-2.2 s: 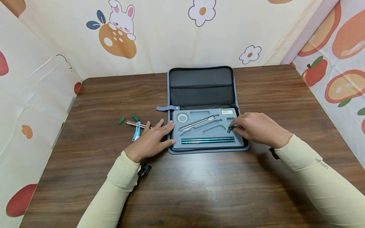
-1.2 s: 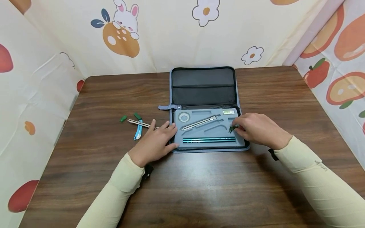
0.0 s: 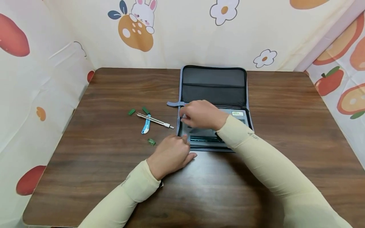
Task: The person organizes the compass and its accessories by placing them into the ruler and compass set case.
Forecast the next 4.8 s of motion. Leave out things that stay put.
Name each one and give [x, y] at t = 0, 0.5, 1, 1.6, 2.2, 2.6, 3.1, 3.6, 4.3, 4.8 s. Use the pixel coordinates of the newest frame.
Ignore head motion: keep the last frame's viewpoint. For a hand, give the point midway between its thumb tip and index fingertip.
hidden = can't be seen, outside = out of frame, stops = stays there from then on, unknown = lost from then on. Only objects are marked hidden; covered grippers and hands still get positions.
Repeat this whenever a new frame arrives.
silver metal compass: [155, 121] [155, 121] [146, 117] [146, 120] [161, 114] [183, 115] [203, 124] stops
right hand: [182, 119] [163, 125] [156, 125] [159, 121] [176, 117] [196, 120] [212, 126] [215, 128] stops

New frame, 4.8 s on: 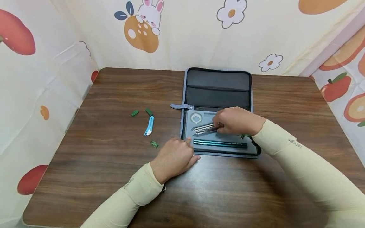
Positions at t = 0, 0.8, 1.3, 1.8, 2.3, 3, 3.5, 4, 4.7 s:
silver metal compass: [208, 129] [207, 132] [201, 133] [201, 133] [201, 133] [202, 133] [214, 131] stops
right hand: [220, 132] [220, 131] [207, 133] [210, 134] [208, 132] [209, 131] [180, 124] [155, 127] [146, 133]

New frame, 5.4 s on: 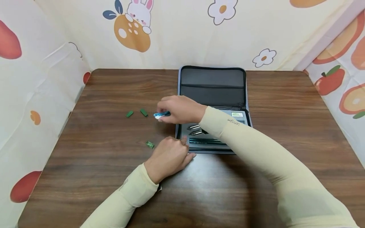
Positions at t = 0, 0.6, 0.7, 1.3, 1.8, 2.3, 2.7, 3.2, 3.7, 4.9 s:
blue utility knife: [162, 115] [191, 108] [195, 107] [220, 113] [221, 125] [218, 129] [220, 131] stops
right hand: [159, 119] [187, 111] [191, 109] [217, 108] [224, 117] [221, 122] [225, 124] [230, 129] [229, 129] [199, 118]

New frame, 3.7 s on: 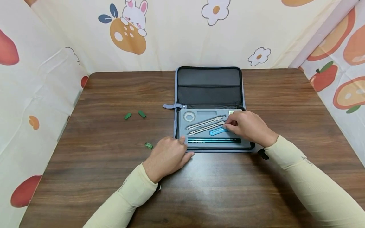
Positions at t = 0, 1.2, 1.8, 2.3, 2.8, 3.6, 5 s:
flat green lead case: [142, 114] [142, 114] [142, 114] [142, 114] hidden hidden [181, 111]
right hand: [226, 127] [196, 118] [161, 119] [145, 119] [139, 119] [147, 118] [183, 108]

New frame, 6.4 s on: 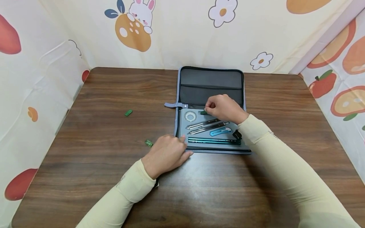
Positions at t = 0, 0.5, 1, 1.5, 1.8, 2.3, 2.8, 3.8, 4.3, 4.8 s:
right hand: [207, 110] [208, 111] [208, 112] [207, 111] [199, 109] [154, 116] [130, 115] [124, 126] [133, 121] [148, 117]

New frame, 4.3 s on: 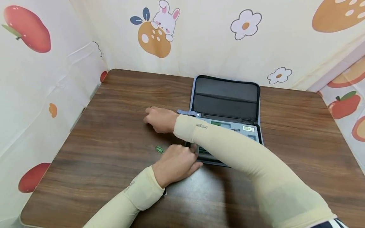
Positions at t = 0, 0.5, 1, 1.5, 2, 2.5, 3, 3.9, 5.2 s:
flat green lead case: hidden hidden [172, 120] [202, 118] [225, 119] [227, 123] [228, 124] hidden [228, 126]
left hand: [196, 165] [197, 166] [197, 166] [198, 165] [198, 165] [199, 165] [199, 165] [201, 164] [204, 178]
right hand: [148, 124] [162, 121] [172, 121] [201, 119] [225, 121] [226, 123] [228, 127] [215, 127] [157, 155]

